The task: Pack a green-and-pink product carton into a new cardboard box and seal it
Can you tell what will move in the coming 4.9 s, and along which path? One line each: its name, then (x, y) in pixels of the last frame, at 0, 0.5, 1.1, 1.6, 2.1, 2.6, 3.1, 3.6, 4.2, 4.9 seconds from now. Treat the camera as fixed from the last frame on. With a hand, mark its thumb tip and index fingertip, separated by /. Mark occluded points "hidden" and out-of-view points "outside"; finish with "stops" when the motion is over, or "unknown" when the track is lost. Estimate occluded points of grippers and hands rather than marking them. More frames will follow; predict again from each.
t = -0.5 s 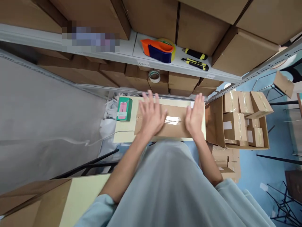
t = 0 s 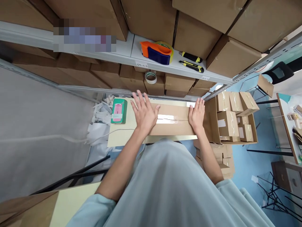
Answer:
long brown cardboard box: (169, 120) (167, 122) (166, 121) (166, 119) (162, 117) (161, 120) (158, 116) (160, 115) (154, 117) (157, 117)
left hand: (161, 105)/(146, 93) (149, 106)/(135, 94) (147, 127)/(146, 114) (133, 112)/(137, 110) unknown
right hand: (190, 105)/(196, 97) (194, 109)/(201, 102) (193, 127)/(196, 118) (194, 121)/(193, 116) (186, 133)/(185, 134) (183, 121)/(183, 122) (194, 111)/(186, 114) (194, 118)/(188, 118) (193, 121)/(196, 125) (176, 98)/(175, 99)

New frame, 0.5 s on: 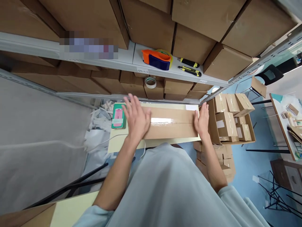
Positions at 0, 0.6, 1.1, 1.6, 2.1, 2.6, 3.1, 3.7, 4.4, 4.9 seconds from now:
long brown cardboard box: (169, 124) (167, 123) (168, 121) (163, 120) (162, 123) (159, 119) (161, 118) (155, 119) (159, 119) (158, 122)
left hand: (151, 109)/(138, 98) (150, 130)/(148, 117) (136, 115)/(140, 114) unknown
right hand: (194, 111)/(200, 103) (194, 128)/(197, 120) (195, 122)/(194, 118) (187, 134)/(186, 135) (184, 123)/(183, 124) (194, 113)/(186, 115) (195, 119)/(189, 119) (194, 122)/(196, 126) (176, 100)/(175, 101) (162, 105)/(168, 109)

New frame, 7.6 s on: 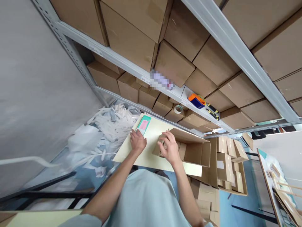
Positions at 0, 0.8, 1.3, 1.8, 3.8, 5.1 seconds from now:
long brown cardboard box: (186, 149) (186, 153) (146, 213) hidden hidden hidden
left hand: (145, 138)/(138, 130) (161, 158)/(159, 151) outside unknown
right hand: (159, 143)/(157, 140) (207, 158)/(204, 161) (190, 203)/(188, 193) outside unknown

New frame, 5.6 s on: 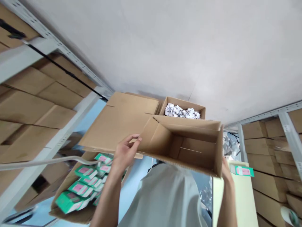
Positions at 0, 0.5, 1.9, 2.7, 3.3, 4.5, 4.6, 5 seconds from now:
long brown cardboard box: (182, 145) (176, 136) (170, 136) (174, 134) (178, 135) (174, 134) (174, 134) (171, 135)
left hand: (143, 139)/(141, 138) (148, 137)/(146, 137) (158, 121)/(164, 120) (161, 116)/(164, 115) stops

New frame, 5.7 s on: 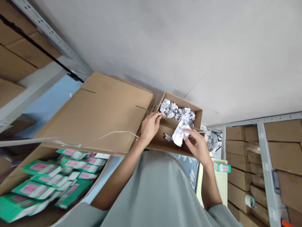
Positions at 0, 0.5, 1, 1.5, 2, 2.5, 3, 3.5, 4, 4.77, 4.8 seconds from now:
long brown cardboard box: (171, 137) (174, 138) (172, 141) (200, 183) outside outside outside (237, 226) stops
green-and-pink product carton: (223, 168) (223, 168) (223, 168) (223, 168) (223, 168) (223, 168) (223, 168) (225, 168) (217, 165) (261, 208) (261, 216)
crumpled white paper wad: (178, 135) (178, 135) (180, 139) (196, 185) outside outside (220, 226) (217, 222) stops
crumpled white paper wad: (168, 137) (168, 137) (169, 142) (186, 177) (207, 217) (209, 221) (216, 212) (213, 209) stops
crumpled white paper wad: (180, 134) (159, 136) (160, 139) (192, 170) (226, 224) outside (234, 212) hidden hidden (227, 202) (227, 202)
left hand: (159, 117)/(163, 115) (157, 125)/(152, 114) (147, 137)/(144, 129) (192, 161)/(190, 154) (235, 215)/(228, 203) (240, 222)/(237, 219) (245, 207)/(242, 203) (234, 179)/(234, 177) (223, 173)/(222, 164) (270, 215)/(277, 209) (273, 222)/(281, 217)
right hand: (184, 136)/(180, 130) (195, 144)/(194, 141) (200, 160)/(199, 163) outside outside outside outside outside outside outside outside

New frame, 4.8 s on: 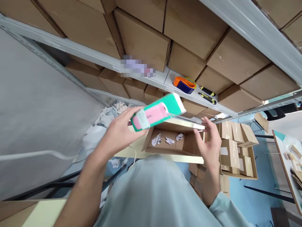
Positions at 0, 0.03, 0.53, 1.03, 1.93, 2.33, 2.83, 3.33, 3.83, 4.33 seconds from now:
long brown cardboard box: (174, 139) (174, 139) (174, 139) (174, 139) (177, 137) (178, 136) (174, 156) outside hidden hidden
green-and-pink product carton: (158, 112) (162, 118) (176, 139) (171, 138) (174, 137) (175, 137) (171, 156) outside hidden hidden
crumpled white paper wad: (180, 137) (180, 137) (180, 137) (180, 137) (180, 137) (180, 136) (179, 146) (128, 193) outside outside
crumpled white paper wad: (169, 141) (169, 141) (169, 141) (169, 141) (169, 141) (171, 142) (169, 153) (117, 216) outside outside
crumpled white paper wad: (156, 140) (156, 140) (156, 140) (156, 140) (156, 140) (159, 142) (155, 159) outside outside outside
left hand: (146, 128)/(144, 109) (150, 131)/(151, 112) (163, 145)/(171, 137) (170, 141)/(169, 136) (154, 137)/(150, 128) (148, 140)/(144, 140) (138, 163)/(137, 164) outside unknown
right hand: (197, 130)/(203, 118) (199, 131)/(207, 116) (189, 146)/(187, 137) (175, 140)/(176, 138) (205, 148)/(205, 152) (201, 148)/(201, 151) (202, 161)/(202, 167) outside outside unknown

